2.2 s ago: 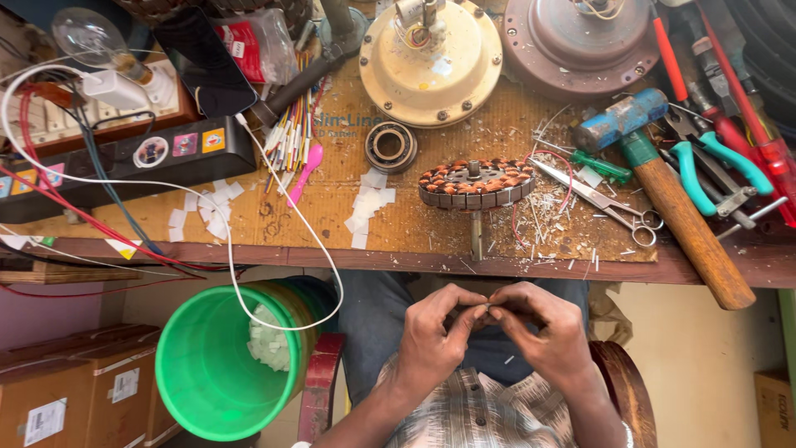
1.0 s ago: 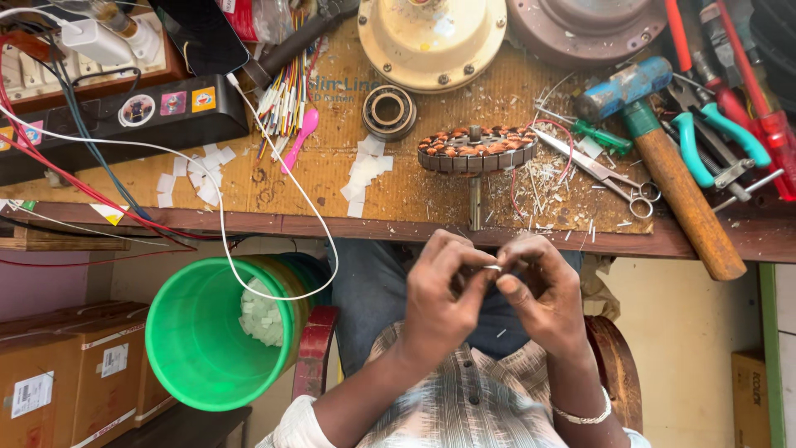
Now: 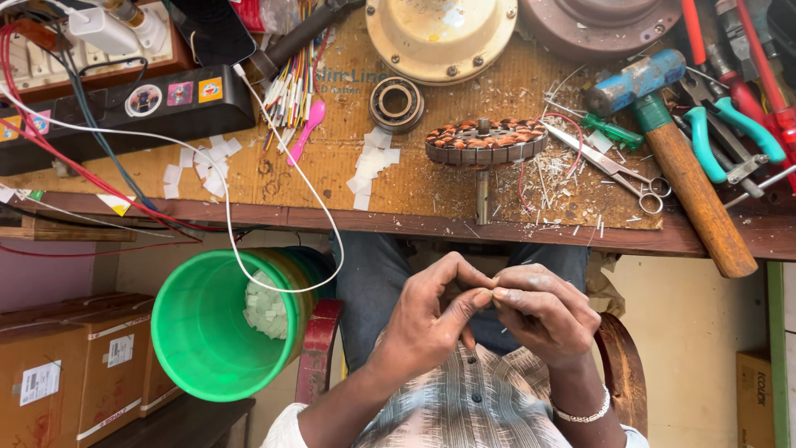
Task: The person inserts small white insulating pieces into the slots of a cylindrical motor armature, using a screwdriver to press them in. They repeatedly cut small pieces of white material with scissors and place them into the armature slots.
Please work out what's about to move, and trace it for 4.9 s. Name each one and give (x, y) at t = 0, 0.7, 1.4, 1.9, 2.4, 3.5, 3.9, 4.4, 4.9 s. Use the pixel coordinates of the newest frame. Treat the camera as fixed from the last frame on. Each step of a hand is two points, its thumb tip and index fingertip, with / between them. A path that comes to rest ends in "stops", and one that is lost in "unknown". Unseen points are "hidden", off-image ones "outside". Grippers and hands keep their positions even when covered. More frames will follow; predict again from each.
copper-wound motor armature: (485, 143) (485, 143) (485, 143) (500, 141) (511, 162) (505, 170) stops
small white insulating piece: hidden hidden (492, 295) (558, 201) (541, 146) (528, 178) (527, 174) (521, 173) (521, 170)
left hand: (488, 295)/(487, 291) (478, 288)/(476, 282) (494, 316)/(491, 305) (497, 172)/(515, 112) (503, 181)/(517, 98) (512, 194)/(533, 133) (512, 188)/(530, 143) (516, 189)/(528, 147) (507, 177)/(517, 140)
right hand: (488, 289)/(505, 286) (489, 282)/(497, 276) (506, 305)/(502, 300) (562, 194)/(573, 190) (547, 150)/(559, 142) (546, 172)/(547, 170) (539, 174)/(540, 163) stops

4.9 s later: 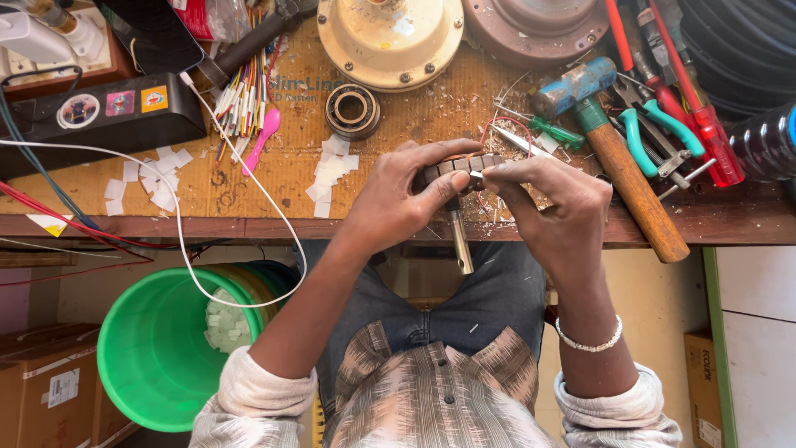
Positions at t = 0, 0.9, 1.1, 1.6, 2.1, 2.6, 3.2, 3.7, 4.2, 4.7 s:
copper-wound motor armature: (458, 172) (465, 171) (463, 174) (471, 187) (461, 178) (444, 174) (439, 175) (448, 171) stops
small white insulating piece: (476, 174) (477, 179) (474, 182) (465, 187) (458, 191) (451, 195) (449, 192) (458, 189) stops
left hand: (464, 182)/(471, 146) (469, 190)/(465, 158) (466, 190)/(463, 155) (474, 206)/(473, 169) (470, 199)/(479, 156) (445, 188)/(440, 129) (449, 209)/(441, 117) (454, 192)/(440, 149) (458, 189)/(441, 154) (458, 184)/(437, 156)
right hand: (493, 182)/(492, 171) (492, 192)/(484, 179) (484, 188)/(475, 179) (500, 206)/(485, 193) (478, 192)/(479, 187) (464, 198)/(459, 145) (458, 193)/(448, 143) (463, 194)/(466, 148) stops

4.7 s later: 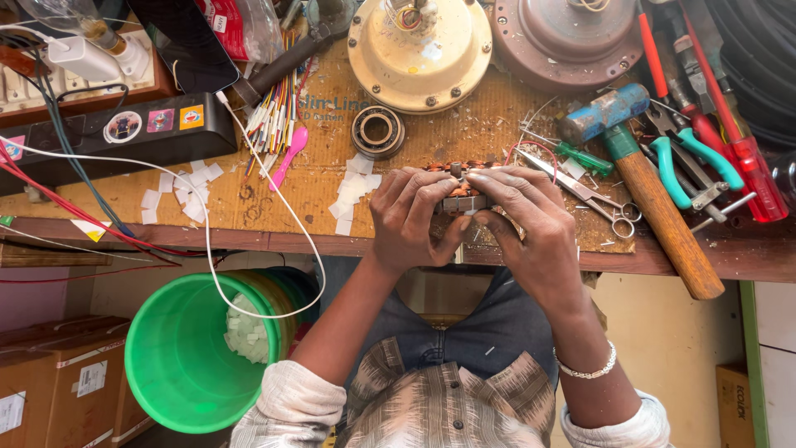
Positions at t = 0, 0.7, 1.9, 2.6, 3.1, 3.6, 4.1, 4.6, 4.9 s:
copper-wound motor armature: (460, 193) (457, 186) (478, 196) (490, 185) (442, 198) stops
steel scissors: (583, 193) (583, 193) (583, 193) (583, 193) (583, 193) (570, 182) (598, 232) (465, 341) (468, 332)
small white insulating piece: (343, 227) (343, 227) (343, 227) (343, 227) (343, 227) (361, 246) (379, 265) (455, 294) (456, 294)
left hand: (472, 211)/(451, 183) (473, 206)/(451, 181) (476, 216)/(492, 177) (488, 206)/(510, 181) (356, 242)/(327, 205) (318, 261)/(331, 240) (371, 265)/(372, 258) (448, 287)/(450, 285) (452, 287)/(453, 286)
right hand: (475, 216)/(477, 173) (475, 209)/(471, 169) (492, 233)/(496, 212) (520, 201)/(513, 212) (603, 229)/(588, 210) (609, 229)/(620, 220) (603, 289)/(627, 239) (461, 416)/(442, 362) (464, 407)/(447, 363)

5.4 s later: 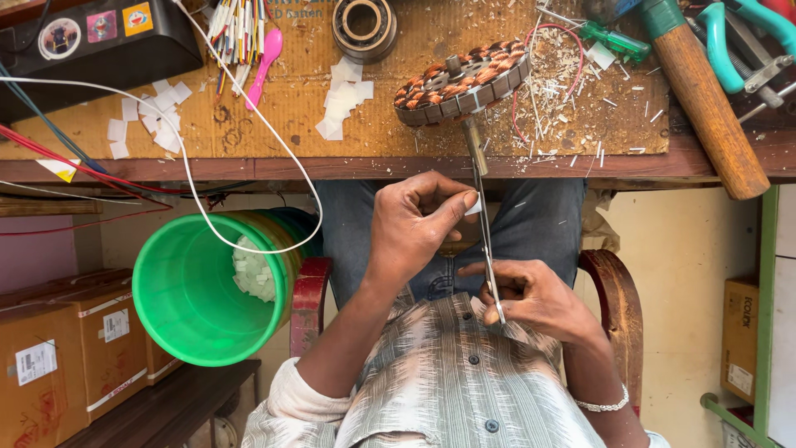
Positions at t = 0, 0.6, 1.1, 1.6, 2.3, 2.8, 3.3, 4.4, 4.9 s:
steel scissors: (488, 249) (495, 254) (499, 251) (525, 222) (494, 246) (493, 249) (489, 244) (629, 88) (629, 88)
small white insulating piece: (474, 205) (482, 200) (485, 203) (471, 188) (486, 198) (486, 201) (479, 200) (482, 201) hidden
left hand: (470, 196)/(470, 195) (474, 193)/(477, 189) (478, 192)/(477, 191) (450, 192)/(456, 183) (475, 193)/(480, 186) (477, 196)/(477, 188) (473, 191)/(477, 187) (466, 213)/(468, 203) (481, 224)/(478, 215)
right hand: (484, 320)/(465, 277) (489, 331)/(466, 285) (493, 321)/(478, 287) (495, 296)/(486, 251) (478, 325)/(461, 272) (479, 326)/(464, 277) (476, 320)/(467, 282) (558, 144)/(557, 113) (494, 220)/(499, 207)

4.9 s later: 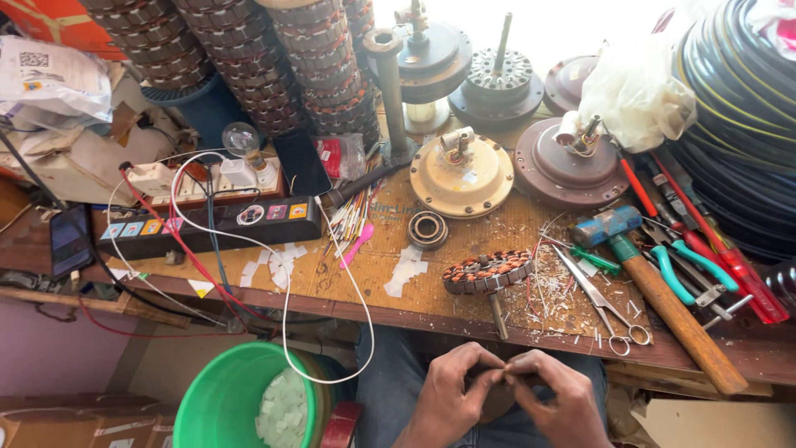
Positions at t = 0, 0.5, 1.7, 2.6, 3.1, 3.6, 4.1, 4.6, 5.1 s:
small white insulating piece: hidden hidden (512, 341) hidden hidden (501, 396) (549, 377) (546, 314) (520, 275)
left hand: (498, 373)/(495, 365) (496, 365)/(497, 363) (503, 347)/(502, 338) (489, 362)/(483, 363) (493, 367)/(487, 361) (498, 400)/(495, 377) (495, 342)/(487, 305) (489, 293)/(499, 237) (509, 287)/(518, 248)
right hand: (510, 380)/(514, 368) (508, 372)/(512, 360) (517, 345)/(523, 336) (501, 375)/(505, 360) (502, 374)/(510, 366) (514, 395)/(511, 391) (553, 379)/(552, 367) (550, 306)/(556, 305) (531, 274)/(528, 272)

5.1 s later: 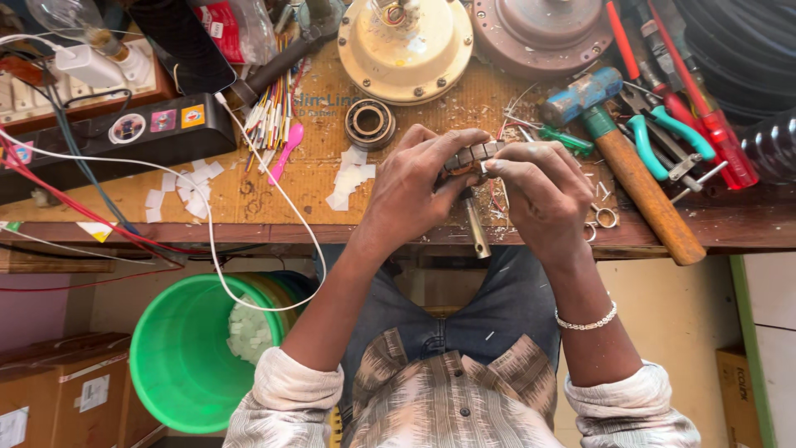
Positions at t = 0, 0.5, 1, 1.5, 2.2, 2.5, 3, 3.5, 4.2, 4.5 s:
copper-wound motor armature: (463, 159) (461, 156) (465, 162) (472, 158) (460, 200) (463, 215) (469, 201) (461, 199) (464, 194) (465, 183)
small white insulating piece: (485, 167) (478, 158) (482, 167) (485, 161) (468, 212) (477, 240) (486, 222) (475, 213) hidden hidden
left hand: (471, 183)/(483, 132) (480, 180)/(488, 130) (476, 173)/(479, 143) (478, 173)/(478, 142) (460, 223)/(476, 180) (475, 252)/(465, 200) (484, 228)/(465, 191) (481, 215)/(451, 186) (483, 215)/(456, 189) (454, 209)/(463, 181)
right hand: (497, 164)/(495, 163) (485, 162)/(492, 151) (498, 167)/(494, 160) (495, 167)/(491, 158) (471, 210)/(482, 180) (477, 245)/(475, 205) (483, 223)/(485, 184) (477, 221)/(472, 178) (480, 210)/(475, 177) (484, 204)/(475, 168)

